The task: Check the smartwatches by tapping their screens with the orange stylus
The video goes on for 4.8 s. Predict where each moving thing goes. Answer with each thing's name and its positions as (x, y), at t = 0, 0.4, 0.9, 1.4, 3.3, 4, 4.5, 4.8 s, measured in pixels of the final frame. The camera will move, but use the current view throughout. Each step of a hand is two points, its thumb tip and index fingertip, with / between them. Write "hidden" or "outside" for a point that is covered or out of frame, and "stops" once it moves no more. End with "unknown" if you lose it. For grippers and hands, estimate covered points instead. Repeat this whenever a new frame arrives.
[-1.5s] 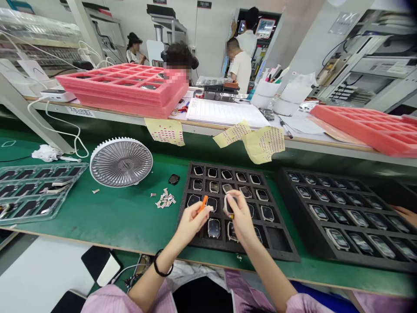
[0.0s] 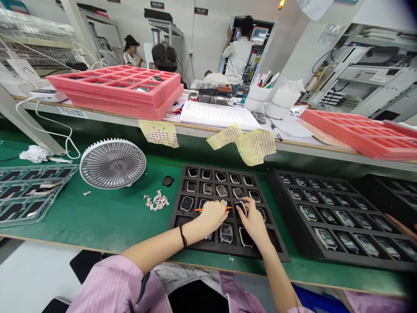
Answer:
orange stylus: (214, 209) (217, 211) (218, 210) (232, 210) (178, 200) (153, 197) (159, 205) (211, 217)
silver smartwatch: (240, 208) (247, 206) (251, 206) (243, 210) (246, 205) (243, 210) stops
silver smartwatch: (261, 214) (261, 214) (261, 214) (261, 214) hidden (259, 214) (254, 205) (227, 213)
left hand: (227, 212)/(222, 208) (231, 214)/(224, 209) (231, 215)/(230, 208) (238, 208)/(236, 222) (186, 200)/(177, 211) (158, 197)/(158, 202) (164, 206)/(167, 206) (207, 220)/(211, 231)
right hand: (238, 206)/(239, 201) (245, 203)/(245, 198) (250, 201)/(248, 198) (241, 199)/(240, 201) (242, 198)/(243, 199) (255, 210)/(261, 216) (251, 202)/(252, 197) (225, 204)/(223, 202)

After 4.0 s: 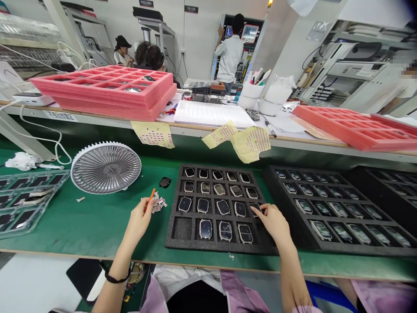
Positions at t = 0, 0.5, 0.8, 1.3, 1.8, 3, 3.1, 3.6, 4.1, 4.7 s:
orange stylus: (150, 200) (156, 208) (209, 217) (210, 221) (211, 219) (146, 203) (147, 202) (174, 204) (227, 229) (226, 227)
silver smartwatch: (257, 210) (251, 202) (224, 211) (220, 213) (219, 214) (258, 209) stops
silver smartwatch: (245, 233) (245, 233) (245, 233) (245, 233) (245, 233) (245, 233) (245, 233) (246, 230) (240, 223) (235, 222)
left hand: (155, 200)/(155, 205) (161, 209)/(165, 209) (206, 220)/(210, 231) (208, 224)/(211, 237) (209, 223)/(212, 236) (148, 206)/(147, 208) (149, 205)/(149, 206) (175, 207)/(177, 209) (224, 231)/(226, 245) (224, 229)/(222, 245)
right hand: (253, 207)/(259, 212) (249, 199)/(249, 194) (223, 203)/(221, 201) (217, 200)/(218, 204) (214, 202)/(216, 207) (254, 202)/(253, 203) (255, 204)/(255, 206) (240, 226)/(248, 233) (236, 211)/(236, 216) (231, 210)/(232, 218)

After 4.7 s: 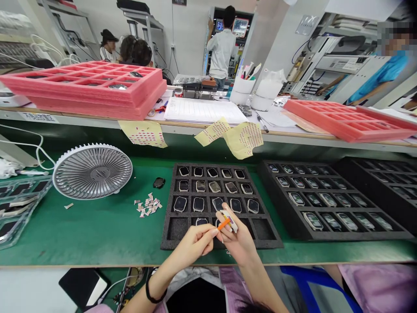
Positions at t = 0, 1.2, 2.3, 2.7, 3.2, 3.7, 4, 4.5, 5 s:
orange stylus: (221, 226) (152, 208) (214, 233) (214, 233) (206, 228) (153, 209) (144, 207) (164, 216) (203, 227)
silver smartwatch: (229, 222) hidden hidden hidden (243, 229) stops
silver smartwatch: (201, 223) (201, 223) (201, 223) (201, 223) (201, 223) (201, 223) (201, 223) (200, 229) (213, 219)
left hand: (219, 229)/(218, 245) (155, 211)/(155, 212) (211, 235)/(213, 253) (212, 236)/(213, 254) (216, 231)/(210, 245) (162, 212)/(157, 221) (150, 210)/(145, 209) (169, 218)/(169, 220) (199, 230)/(203, 243)
right hand: (225, 209)/(227, 216) (223, 227)/(220, 221) (221, 212)/(220, 218) (221, 213)/(221, 220) (220, 214)/(220, 220) (221, 217)/(217, 221) (209, 222)/(210, 223) (198, 231)/(202, 225) (215, 207)/(213, 205)

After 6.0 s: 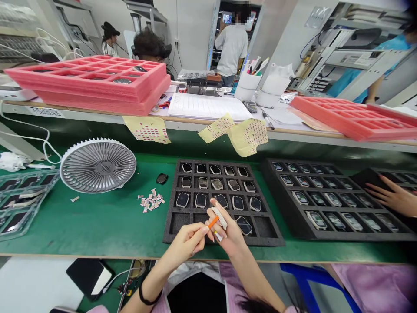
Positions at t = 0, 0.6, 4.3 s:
orange stylus: (211, 224) (203, 219) hidden
black foam tray of dark-screen watches: (221, 202) (221, 202) (341, 186)
left hand: (209, 226)/(211, 241) (212, 220)/(205, 230) unknown
right hand: (216, 204)/(210, 203) (212, 206)/(209, 207) (365, 202)/(371, 196)

